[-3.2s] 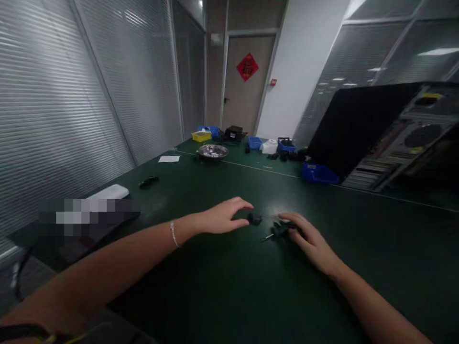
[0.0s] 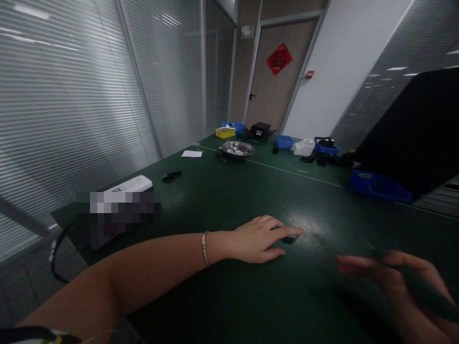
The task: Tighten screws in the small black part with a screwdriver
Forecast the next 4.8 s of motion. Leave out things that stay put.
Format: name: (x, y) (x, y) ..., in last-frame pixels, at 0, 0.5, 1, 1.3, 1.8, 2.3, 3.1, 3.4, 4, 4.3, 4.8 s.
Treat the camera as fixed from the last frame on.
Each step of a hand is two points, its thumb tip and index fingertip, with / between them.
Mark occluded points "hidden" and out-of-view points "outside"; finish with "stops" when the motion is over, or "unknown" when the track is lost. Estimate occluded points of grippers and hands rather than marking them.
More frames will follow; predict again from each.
green-handled screwdriver: hidden hidden (358, 248) (343, 230) (339, 236) (330, 242) (326, 236) (327, 241) (321, 245) (313, 245) (315, 243)
small black plastic part: (290, 237) (288, 235) (285, 232) (291, 223) (290, 218) (292, 222) (287, 219) (286, 225) (287, 231) (288, 228) (285, 225)
tiny green circuit board: hidden hidden hidden (294, 226) (289, 218) (291, 223) hidden hidden hidden (287, 230) (285, 226)
left hand: (285, 256)/(306, 232) (286, 255)/(301, 223) (289, 237)/(294, 229) (295, 228)/(297, 222) (288, 218)/(294, 217) (289, 223)/(294, 222) (285, 222)/(292, 219) (286, 227)/(290, 224) (286, 234)/(297, 231) (287, 230)/(300, 225) (288, 234)/(298, 223)

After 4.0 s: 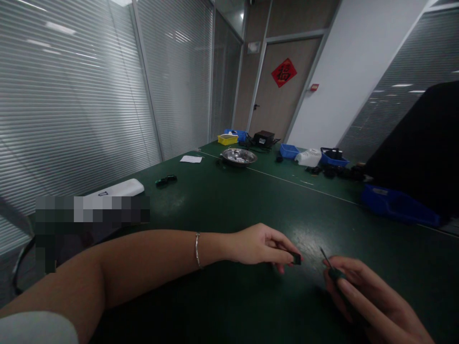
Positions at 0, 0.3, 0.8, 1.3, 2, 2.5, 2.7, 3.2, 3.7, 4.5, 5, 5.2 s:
green-handled screwdriver: (339, 280) (327, 277) (330, 275) (331, 279) (328, 281) (330, 284) (331, 285) (333, 284) (346, 294) (343, 288) (339, 287) (340, 286)
small black plastic part: (295, 258) (295, 254) (292, 250) (295, 249) (296, 252) (300, 256) (300, 256) (302, 253) (307, 260) (307, 257) stops
tiny green circuit board: hidden (295, 256) (292, 250) (293, 250) (295, 253) (297, 254) (298, 254) (301, 254) (304, 262) (305, 260) stops
left hand: (294, 262)/(307, 259) (295, 257)/(312, 252) (297, 264)/(309, 249) (299, 266)/(307, 248) (299, 260)/(310, 250) (299, 257)/(311, 255) (299, 257)/(311, 254) (302, 253)/(311, 250) (307, 262)/(313, 258) (308, 261)/(313, 255) stops
right hand: (342, 287)/(328, 264) (331, 289)/(318, 265) (333, 286)/(320, 258) (330, 281)/(314, 252) (329, 281)/(307, 258) (330, 283)/(307, 261) (330, 284)/(306, 262) (333, 281)/(308, 260) (347, 289)/(317, 269) (347, 288)/(317, 268) (342, 285)/(313, 267) (341, 284)/(314, 268)

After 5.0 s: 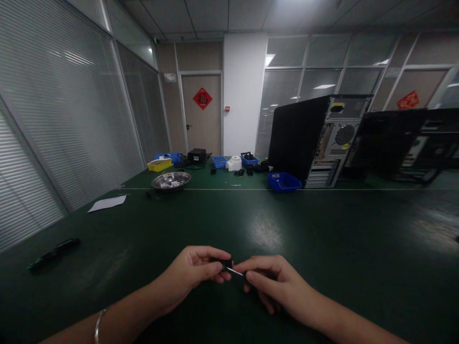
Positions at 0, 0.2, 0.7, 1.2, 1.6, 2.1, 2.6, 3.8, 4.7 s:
left hand: (224, 267)/(231, 258) (224, 265)/(231, 256) (224, 268)/(231, 260) (223, 272)/(231, 264) (222, 273)/(230, 264) (223, 269)/(228, 258) (225, 272)/(229, 262) (221, 263)/(221, 249) (224, 266)/(233, 249)

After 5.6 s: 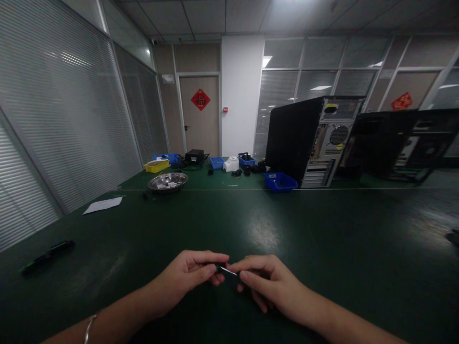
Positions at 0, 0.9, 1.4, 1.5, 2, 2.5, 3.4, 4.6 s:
green-handled screwdriver: (242, 278) (246, 268) (248, 268) (252, 264) (254, 282) (253, 294) (253, 275) (250, 276)
small black plastic part: (219, 267) (218, 292) (218, 299) (218, 303) (220, 274) (223, 279) (220, 274) (228, 285)
tiny green circuit board: (218, 269) (230, 295) (239, 312) (239, 312) (239, 312) (238, 312) (239, 299) (232, 293)
left hand: (217, 268)/(229, 259) (225, 279)/(230, 286) (231, 315)/(233, 287) outside/(230, 291) (223, 294)/(231, 260) (220, 284)/(232, 265) (220, 272)/(224, 275) (238, 313)/(246, 284)
right hand: (241, 276)/(226, 269) (246, 263)/(231, 258) (244, 266)/(233, 260) (243, 276)/(237, 264) (249, 313)/(243, 294) (252, 327)/(237, 307) (241, 297)/(239, 285) (235, 286)/(238, 282)

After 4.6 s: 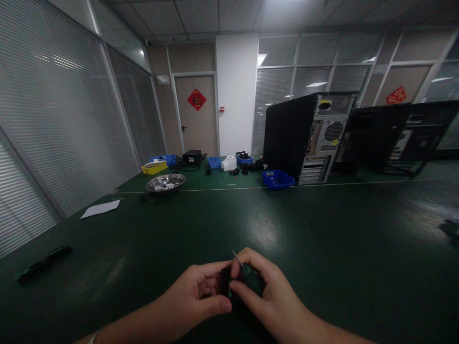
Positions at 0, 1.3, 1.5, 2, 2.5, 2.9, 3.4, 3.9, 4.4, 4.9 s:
green-handled screwdriver: (247, 273) (250, 256) (246, 263) (245, 272) stops
small black plastic part: (225, 284) (181, 220) (215, 260) (213, 259) (218, 260) stops
tiny green circuit board: (229, 291) (214, 265) (213, 262) (212, 258) (217, 262) stops
left hand: (236, 310)/(243, 281) (179, 222)/(187, 218) (218, 266)/(227, 253) (216, 262)/(225, 254) (213, 262)/(224, 250) (213, 263)/(223, 252) (214, 265)/(224, 254) stops
right hand: (232, 284)/(235, 280) (245, 262)/(240, 248) (244, 270)/(234, 253) (241, 276)/(227, 260) stops

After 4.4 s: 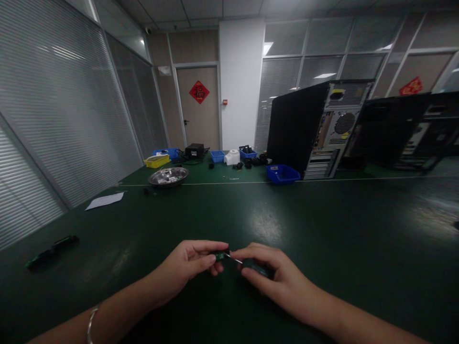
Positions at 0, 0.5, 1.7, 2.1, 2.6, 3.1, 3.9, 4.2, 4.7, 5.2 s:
green-handled screwdriver: (250, 267) (249, 268) (250, 277) (250, 272) (249, 270) (249, 268) (251, 272) (252, 265) stops
small black plastic part: (222, 254) (222, 256) (220, 268) (217, 255) (213, 244) (220, 252) (219, 260) (220, 253) (219, 295) (218, 306)
tiny green circuit board: (220, 256) (221, 258) (219, 271) (218, 260) (219, 258) (219, 256) (219, 258) (218, 254) (225, 289) (239, 312)
left hand: (218, 259)/(228, 246) (219, 259)/(228, 248) (218, 271)/(223, 259) (215, 264)/(220, 249) (214, 254)/(221, 244) (221, 260)/(228, 243) (221, 262)/(234, 258) (217, 253)/(228, 248) (226, 288)/(232, 289) (228, 301)/(236, 275)
right hand: (245, 271)/(229, 254) (245, 272)/(230, 255) (246, 287)/(229, 269) (246, 282)/(230, 264) (246, 277)/(231, 260) (245, 273)/(230, 254) (247, 281)/(231, 264) (248, 271)/(234, 256) (249, 268)/(234, 253) (247, 266)/(234, 252)

